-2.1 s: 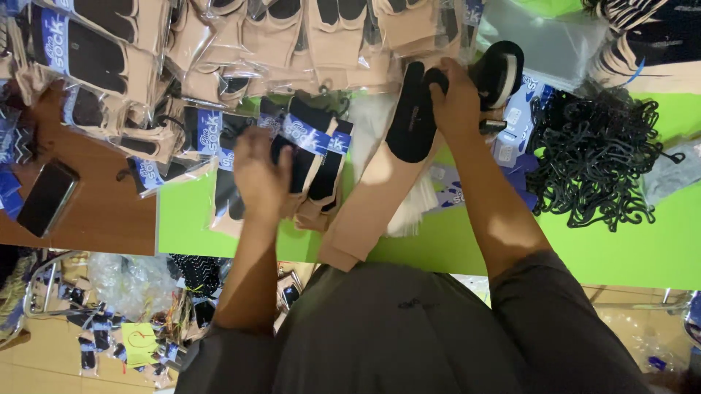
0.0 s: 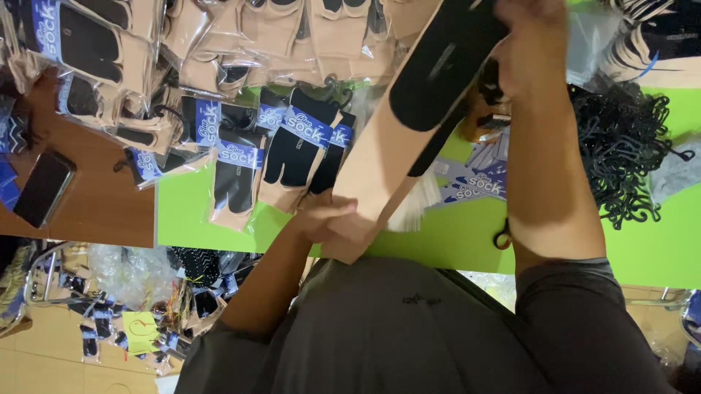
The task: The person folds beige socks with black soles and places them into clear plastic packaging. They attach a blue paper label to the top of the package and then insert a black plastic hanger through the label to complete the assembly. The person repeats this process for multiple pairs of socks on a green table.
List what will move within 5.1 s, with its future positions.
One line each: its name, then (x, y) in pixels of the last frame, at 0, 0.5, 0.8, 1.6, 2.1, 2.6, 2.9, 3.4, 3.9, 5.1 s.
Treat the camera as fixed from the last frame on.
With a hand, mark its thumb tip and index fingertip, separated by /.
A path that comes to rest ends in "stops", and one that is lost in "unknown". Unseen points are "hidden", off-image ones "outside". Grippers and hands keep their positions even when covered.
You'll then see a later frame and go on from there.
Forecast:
beige socks with black soles: (407, 126) (405, 144) (396, 156) (381, 189) (381, 188) (379, 189) (380, 188) (388, 170) (385, 188) (385, 182)
left hand: (360, 210)/(350, 187) (397, 222)/(398, 181) (388, 135)/(382, 108) (369, 173)/(363, 151) (358, 186)/(353, 193) (365, 169)/(360, 160) (358, 169)/(355, 162) (432, 199)/(432, 175) (396, 138)/(387, 128) (395, 127)/(385, 117)

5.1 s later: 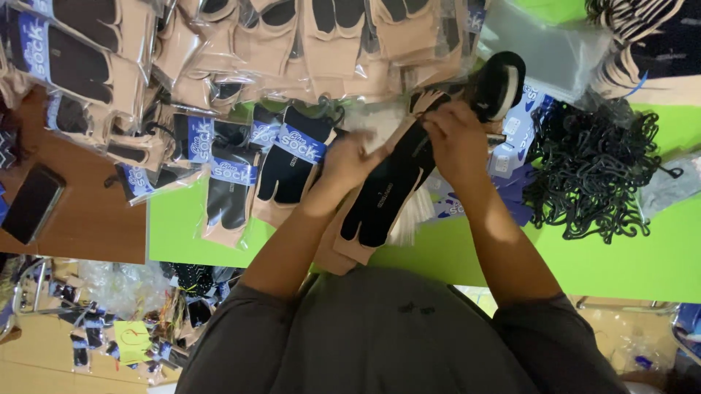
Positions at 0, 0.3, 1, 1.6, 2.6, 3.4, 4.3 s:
beige socks with black soles: (379, 202) (391, 203) (392, 211) (386, 211) (383, 204) (380, 210) (399, 162)
blue paper sock label: hidden hidden hidden hidden hidden (396, 197) (396, 163)
left hand: (389, 147)/(378, 137) (408, 176)/(400, 165) (415, 184)/(404, 171) (396, 175)/(401, 169) (387, 165)/(388, 154) (373, 185)/(363, 180) (382, 160)/(376, 145)
right hand: (425, 119)/(425, 114) (416, 153)/(419, 147) (416, 162)/(412, 159) (424, 149)/(424, 149) (443, 170)/(440, 163) (420, 218)/(420, 200) (415, 167)/(423, 138)

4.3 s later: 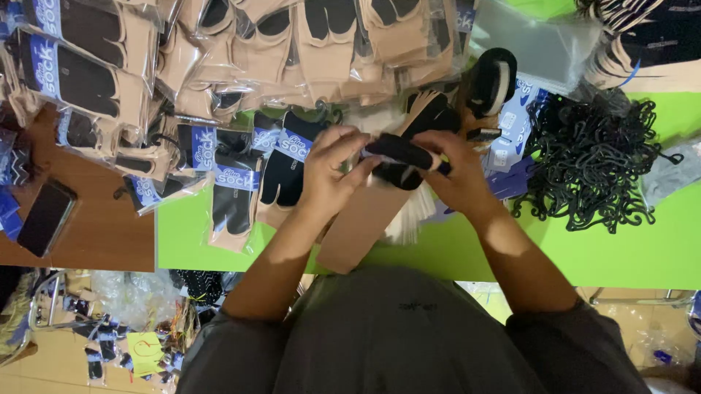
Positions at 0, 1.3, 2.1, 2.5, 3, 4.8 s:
beige socks with black soles: (396, 161) (393, 160) (392, 160) (390, 158) (291, 167) (282, 168)
beige socks with black soles: (383, 197) (383, 197) (383, 197) (383, 197) (390, 182) (368, 208)
black plastic hanger: hidden (388, 224) (390, 224) (393, 229) (315, 98) (305, 95)
blue paper sock label: (394, 162) (394, 194) (396, 192) (392, 194) (299, 137) (291, 138)
left hand: (380, 159)/(373, 144) (386, 206)/(390, 188) (388, 205)/(391, 183) (383, 189)/(387, 181) (283, 163)/(270, 140) (379, 177)/(369, 162)
right hand: (413, 165)/(419, 137) (411, 193)/(414, 172) (426, 182)/(419, 167) (412, 187)/(403, 170) (450, 131)/(449, 102) (509, 193)/(517, 187)

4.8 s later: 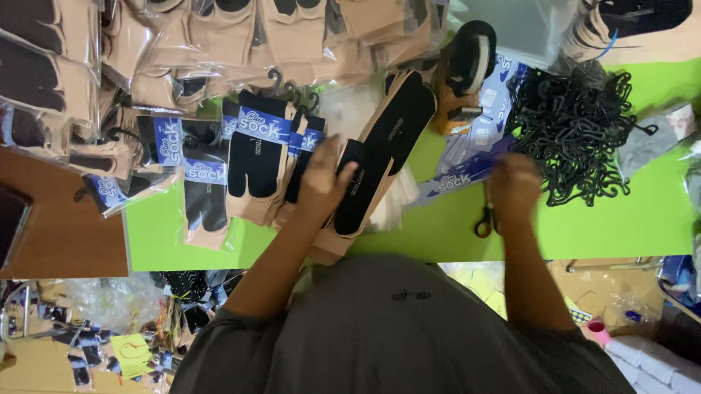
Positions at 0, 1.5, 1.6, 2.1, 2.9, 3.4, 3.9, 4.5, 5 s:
beige socks with black soles: (353, 197) (344, 185) (344, 185) (344, 185) (367, 204) (368, 190) (367, 173) (363, 176) (365, 179)
black plastic hanger: hidden (433, 152) (432, 156) (502, 129) (382, 147) (389, 128) (395, 111) (383, 114) (393, 113)
black plastic hanger: hidden (401, 191) (402, 192) (436, 178) (412, 196) stops
black plastic hanger: hidden (409, 179) (409, 181) (446, 169) hidden hidden (427, 166) stops
blue paper sock label: hidden hidden hidden hidden (474, 169) (474, 169) (474, 169) (478, 169) (464, 149)
blue paper sock label: hidden hidden hidden hidden hidden hidden hidden (477, 171) (465, 152)
left hand: (362, 164)/(351, 148) (404, 155)/(409, 146) (405, 160)/(410, 151) (423, 172)/(440, 159) (386, 175)/(375, 167) (363, 163)/(360, 147) (352, 176)/(352, 168) (369, 201)/(359, 184) (352, 175)/(339, 148)
right hand: (493, 172)/(500, 166) (451, 143)/(446, 142) (447, 150)/(441, 149) (492, 132)/(489, 133) (386, 152)/(385, 148) (390, 161)/(406, 112) (396, 205)/(385, 195) (489, 157)/(487, 158) (492, 158)/(490, 151)

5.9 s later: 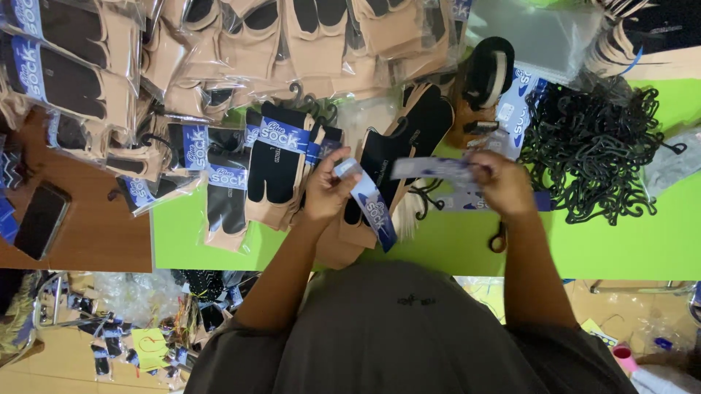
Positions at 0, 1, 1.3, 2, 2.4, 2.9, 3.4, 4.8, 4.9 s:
beige socks with black soles: (375, 184) (376, 192) (387, 161) (385, 161) (385, 157) (380, 155) (380, 154) (269, 158) (269, 158)
beige socks with black soles: (424, 123) (424, 123) (424, 123) (424, 123) (424, 123) (424, 123) (424, 123) (386, 177) (384, 182)
black plastic hanger: (401, 124) hidden hidden (380, 225) (380, 225) (378, 224) (381, 223) (285, 80) (285, 80)
blue paper sock label: (368, 201) (393, 165) (395, 155) (377, 189) (377, 188) (384, 191) (385, 189) (274, 127) (274, 127)
blue paper sock label: (438, 170) (486, 171) stops
left hand: (360, 176)/(350, 152) (380, 160)/(367, 158) (376, 155)/(369, 137) (374, 199)/(377, 183) (367, 197)/(369, 176) (379, 202)/(381, 186) (380, 200)/(384, 183) (349, 192)/(345, 164) (376, 216)/(379, 182)
right hand: (471, 171)/(468, 161) (402, 176)/(420, 146) (407, 159)/(415, 133) (414, 185)/(406, 185) (389, 195)/(385, 180) (461, 125)/(489, 112) (481, 149)/(481, 142) (435, 123)/(442, 111) (438, 120)/(442, 103)

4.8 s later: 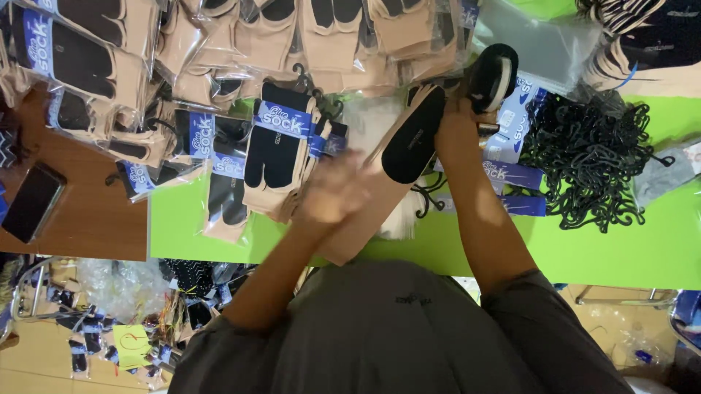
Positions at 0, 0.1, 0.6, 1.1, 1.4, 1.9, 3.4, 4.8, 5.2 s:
beige socks with black soles: (392, 173) (392, 176) (394, 175) (386, 172) (377, 194) (375, 203) (381, 205) (380, 192) (378, 198)
black plastic hanger: (427, 199) (427, 199) (427, 199) (427, 199) (427, 199) hidden (438, 162) hidden hidden
blue paper sock label: (495, 172) (495, 172) (495, 172) (495, 172) (495, 172) (495, 172) (495, 172) (491, 161) (392, 173)
left hand: (356, 185)/(355, 157) (380, 211)/(385, 177) (385, 149)/(380, 119) (388, 140)/(391, 137) (394, 174)/(408, 158) (397, 162)/(402, 145) (402, 179)/(386, 171) (370, 166)/(361, 143) (370, 164)/(360, 140)
right hand: (441, 123)/(449, 112) (444, 121)/(449, 105) (451, 101)/(445, 91) (379, 211)/(371, 202) (393, 216)/(383, 198) (459, 186)/(458, 179) (445, 157)/(446, 157) (491, 165)/(492, 160) (422, 191)/(423, 173)

